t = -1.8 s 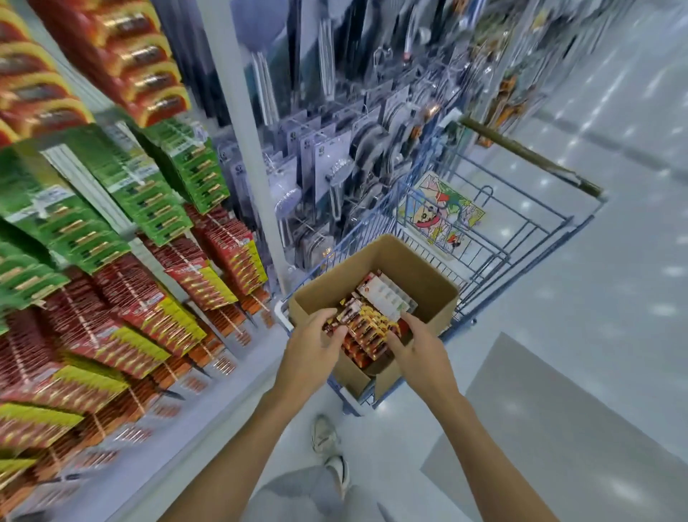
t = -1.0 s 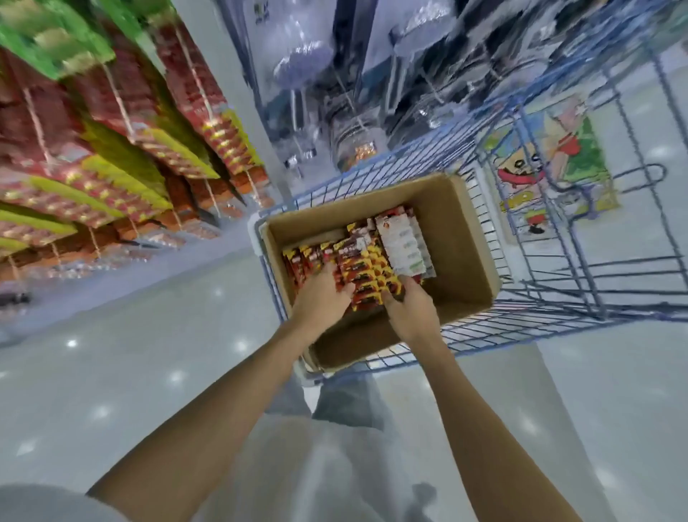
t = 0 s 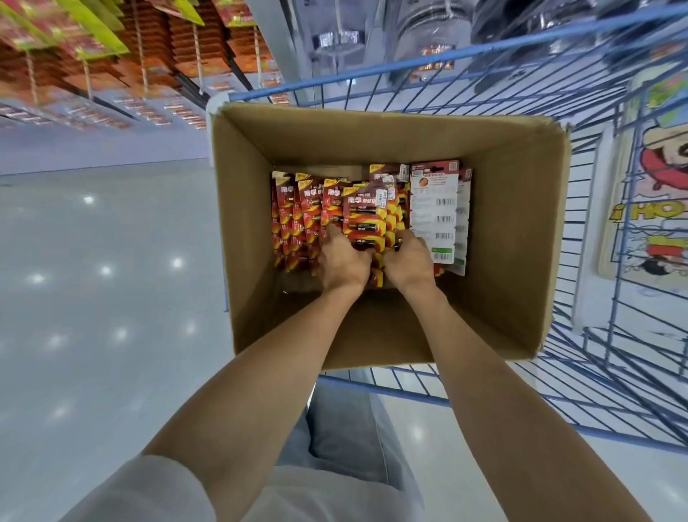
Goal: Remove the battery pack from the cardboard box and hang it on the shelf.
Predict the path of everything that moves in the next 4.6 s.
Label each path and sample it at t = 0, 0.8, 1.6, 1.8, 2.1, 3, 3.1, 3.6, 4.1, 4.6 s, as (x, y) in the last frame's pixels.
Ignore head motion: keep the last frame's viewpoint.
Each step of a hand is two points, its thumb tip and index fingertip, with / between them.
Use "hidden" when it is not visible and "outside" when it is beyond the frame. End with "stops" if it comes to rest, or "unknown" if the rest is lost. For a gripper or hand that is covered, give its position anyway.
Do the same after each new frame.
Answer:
red and yellow battery pack: (334, 215) (304, 228) (310, 192) (249, 157) hidden hidden hidden hidden hidden hidden
red and yellow battery pack: (365, 228) (379, 219) (452, 226) (442, 212) hidden hidden hidden hidden hidden hidden
left hand: (372, 248)/(334, 226) (300, 243)/(298, 231) (293, 218)/(296, 173) (209, 209)/(214, 121) unknown
right hand: (388, 248)/(392, 236) (364, 240)/(377, 233) (465, 257)/(453, 214) (478, 253)/(444, 187) unknown

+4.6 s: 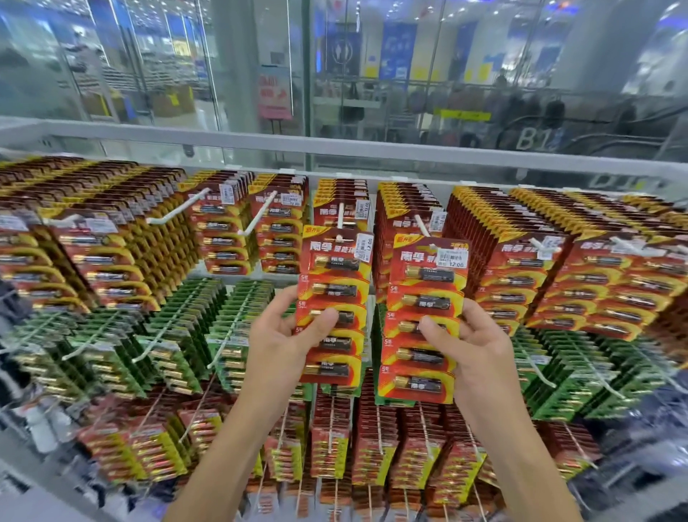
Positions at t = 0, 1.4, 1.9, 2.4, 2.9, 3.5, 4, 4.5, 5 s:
red and yellow battery pack: (334, 306) (336, 256) stops
red and yellow battery pack: (424, 319) (412, 273) (408, 267) stops
left hand: (333, 316)/(324, 288) (341, 261)/(323, 257) (341, 264)/(318, 269) (336, 335)/(312, 314) (349, 444)/(328, 408) outside outside outside outside
right hand: (427, 326)/(429, 296) (412, 275)/(414, 266) (407, 285)/(413, 280) (413, 351)/(424, 324) (432, 451)/(444, 409) outside outside outside outside

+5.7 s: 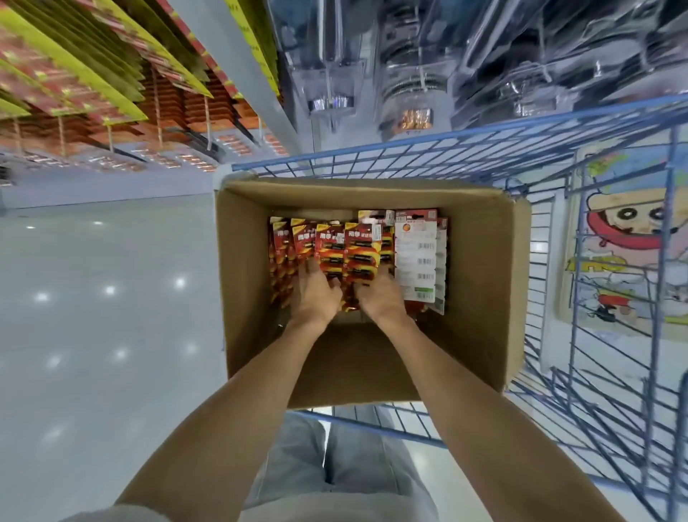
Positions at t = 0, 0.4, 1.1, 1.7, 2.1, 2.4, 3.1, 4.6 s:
red and yellow battery pack: (305, 253) (310, 255) (318, 304) outside outside hidden hidden hidden
red and yellow battery pack: (363, 258) (363, 255) (385, 286) (107, 381) outside hidden hidden hidden
left hand: (335, 281)/(319, 262) (342, 280)/(331, 268) (322, 312)/(319, 286) outside unknown
right hand: (353, 282)/(369, 266) (353, 277)/(365, 264) (379, 306)/(379, 273) outside/(35, 365) unknown

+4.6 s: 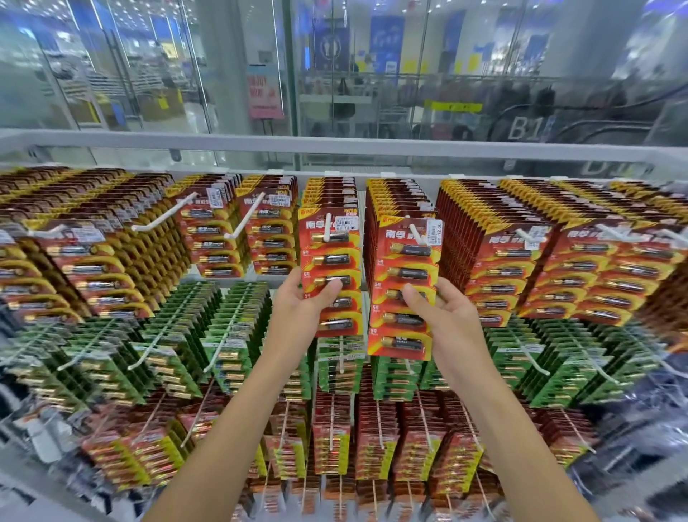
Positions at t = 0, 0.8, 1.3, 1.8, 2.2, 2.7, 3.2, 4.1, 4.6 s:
red and yellow battery pack: (331, 274) (329, 257) stops
red and yellow battery pack: (404, 288) (406, 267) (397, 264) stops
left hand: (341, 278)/(331, 263) (334, 277)/(317, 280) (335, 334)/(310, 318) (390, 451)/(363, 418) outside outside outside outside outside
right hand: (404, 289)/(405, 276) (405, 283)/(402, 284) (409, 344)/(422, 316) (455, 446)/(459, 410) outside outside outside outside outside

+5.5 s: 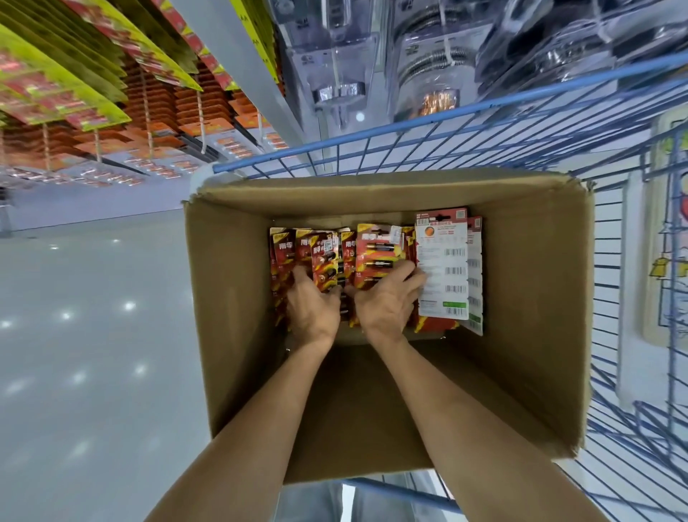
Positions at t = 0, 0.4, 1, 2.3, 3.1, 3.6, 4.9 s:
red and yellow battery pack: (325, 269) (318, 285) (305, 350) hidden hidden hidden hidden
red and yellow battery pack: (378, 264) (365, 282) (421, 338) hidden hidden hidden hidden
left hand: (337, 288)/(313, 270) (330, 285)/(312, 273) (335, 374)/(302, 308) unknown
right hand: (352, 291)/(398, 265) (362, 296)/(371, 277) (399, 384)/(412, 330) unknown

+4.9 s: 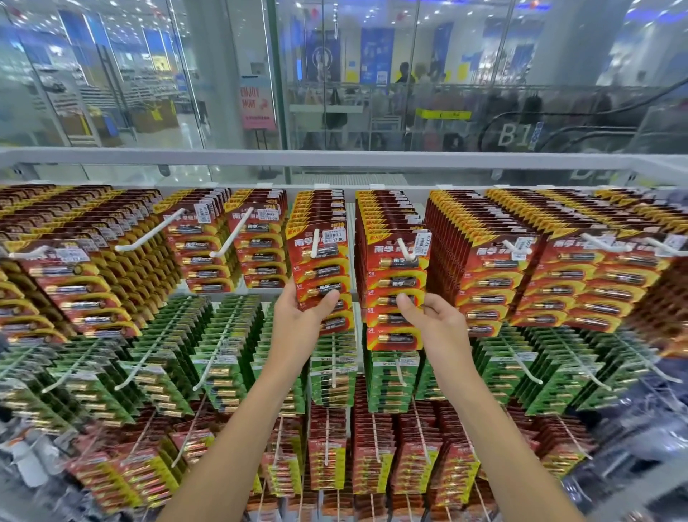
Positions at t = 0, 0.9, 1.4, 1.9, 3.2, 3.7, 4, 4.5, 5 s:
left hand: (339, 289)/(325, 271) (323, 370)/(306, 349) (428, 474)/(415, 434) outside outside outside outside outside outside
right hand: (399, 292)/(398, 293) (400, 375)/(412, 358) (495, 503)/(512, 473) outside outside outside outside outside outside

